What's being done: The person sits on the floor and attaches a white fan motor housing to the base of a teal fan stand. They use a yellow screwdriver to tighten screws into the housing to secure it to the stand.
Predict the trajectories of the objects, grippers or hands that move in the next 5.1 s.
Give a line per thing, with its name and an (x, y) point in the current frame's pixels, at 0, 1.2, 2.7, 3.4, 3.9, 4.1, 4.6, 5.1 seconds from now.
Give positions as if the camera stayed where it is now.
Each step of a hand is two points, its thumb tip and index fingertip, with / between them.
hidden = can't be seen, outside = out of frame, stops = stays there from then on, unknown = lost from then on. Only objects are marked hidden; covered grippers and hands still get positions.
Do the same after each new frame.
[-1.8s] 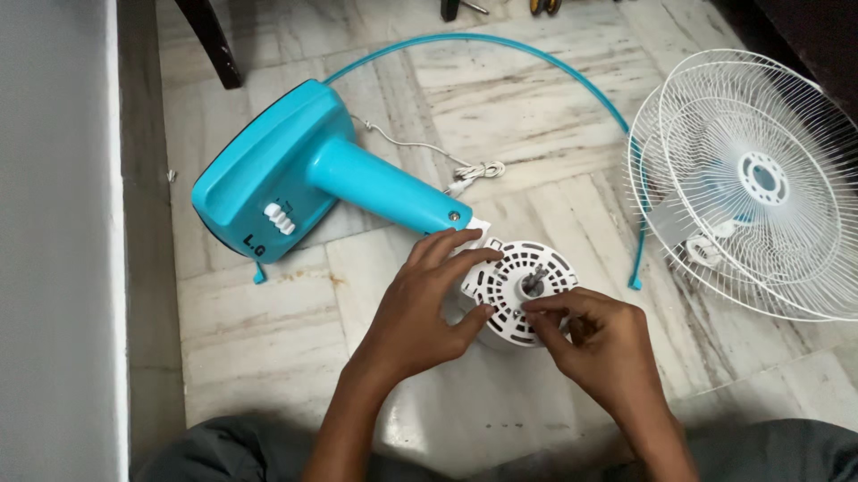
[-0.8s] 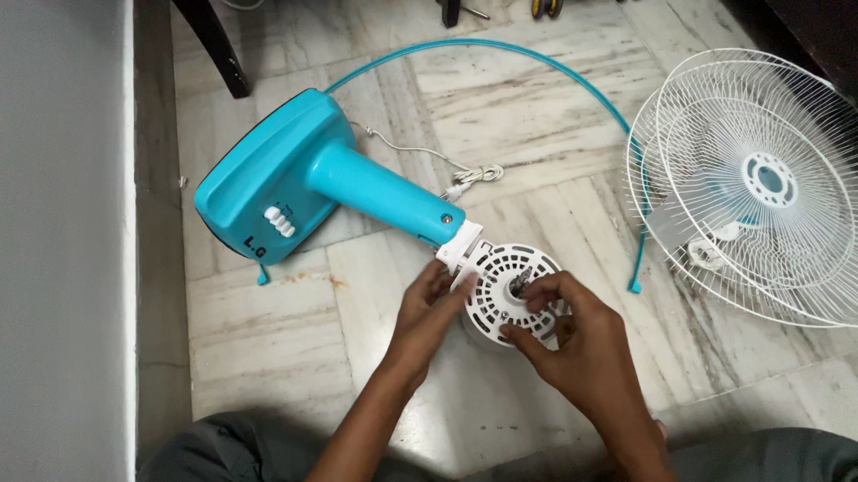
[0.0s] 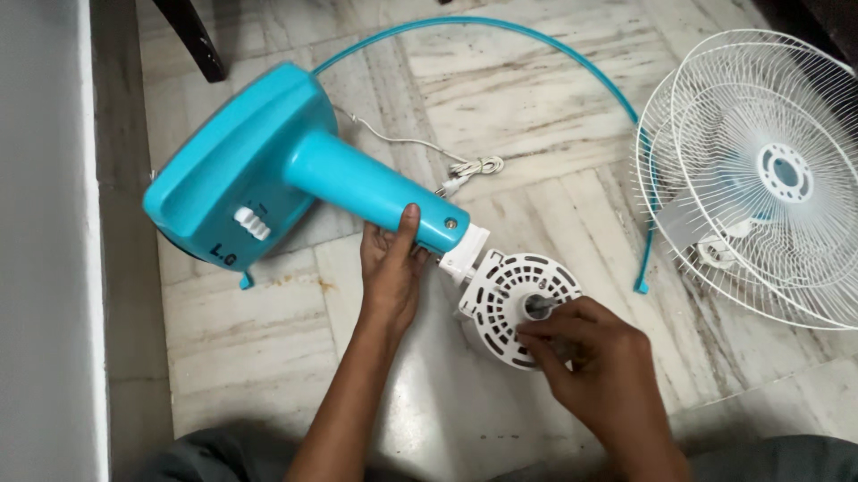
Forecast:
teal fan stand with white motor housing: (343, 178) (341, 190) (316, 219) (317, 216) (317, 214) (318, 213) (320, 213) (352, 209)
yellow screwdriver: (572, 352) (578, 341) (566, 349) (553, 329) hidden hidden hidden hidden
left hand: (412, 208)/(403, 196) (399, 220)/(364, 216) (555, 388)/(528, 290) unknown
right hand: (532, 345)/(526, 323) (550, 360)/(569, 331) (601, 382)/(568, 342) (601, 381)/(566, 343) (587, 366)/(580, 348) (599, 353)/(588, 338) (591, 359)/(575, 304) (546, 300)/(551, 284)

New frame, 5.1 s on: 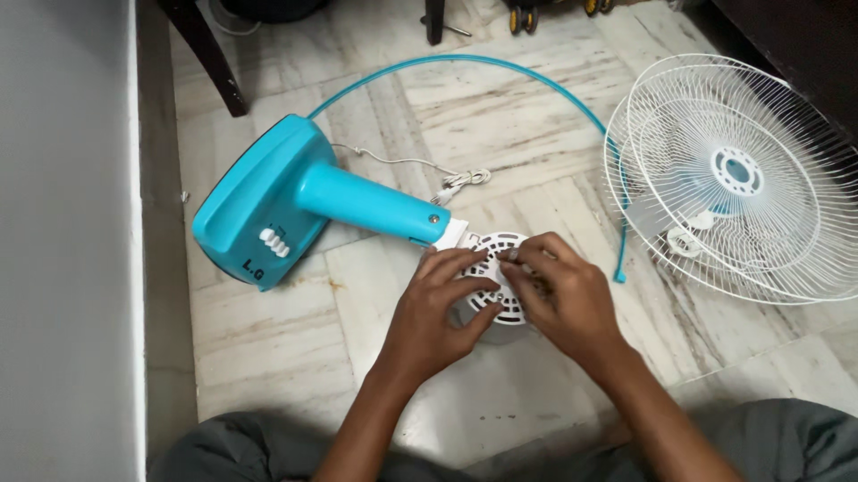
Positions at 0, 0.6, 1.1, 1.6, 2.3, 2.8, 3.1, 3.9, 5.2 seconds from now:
teal fan stand with white motor housing: (351, 201) (350, 201) (355, 202) (355, 202) (352, 203) (344, 192) (351, 208) (346, 248) (375, 211)
yellow screwdriver: hidden hidden (562, 303) (568, 304) (562, 284) (567, 281) (576, 272) (573, 238) (578, 232)
left hand: (496, 311)/(490, 289) (492, 299)/(489, 287) (492, 275)/(486, 276) (477, 289)/(480, 282) (412, 213)/(417, 209) (417, 213)/(411, 207) (411, 219)/(416, 215) (403, 248)/(419, 258) (523, 231)/(518, 213)
right hand: (507, 271)/(511, 259) (502, 270)/(504, 263) (507, 297)/(504, 264) (522, 287)/(520, 267) (553, 259)/(551, 265) (558, 259)/(556, 266) (565, 245)/(563, 252) (550, 213)/(552, 218) (557, 205)/(557, 209)

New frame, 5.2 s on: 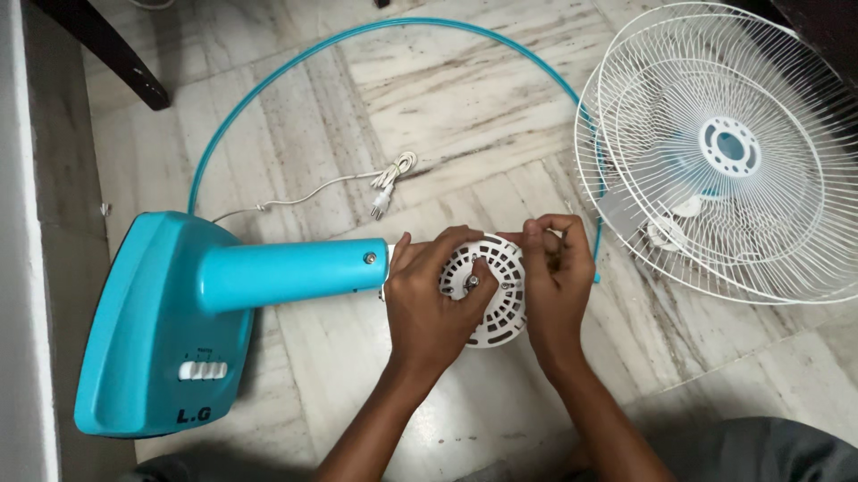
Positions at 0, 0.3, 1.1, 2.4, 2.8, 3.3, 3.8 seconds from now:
teal fan stand with white motor housing: (272, 273) (265, 282) (266, 294) (254, 318) (242, 330) stops
yellow screwdriver: (554, 257) (551, 256) hidden (558, 282) (591, 278) (573, 323) (563, 312)
left hand: (483, 264)/(477, 239) (496, 292)/(488, 268) (484, 290)/(491, 296) (491, 394)/(476, 259) stops
right hand: (527, 224)/(528, 228) (524, 229)/(526, 230) (537, 229)/(534, 236) (548, 303)/(549, 297) (581, 297)/(586, 262) (555, 337)/(558, 307) (556, 337)/(544, 301)

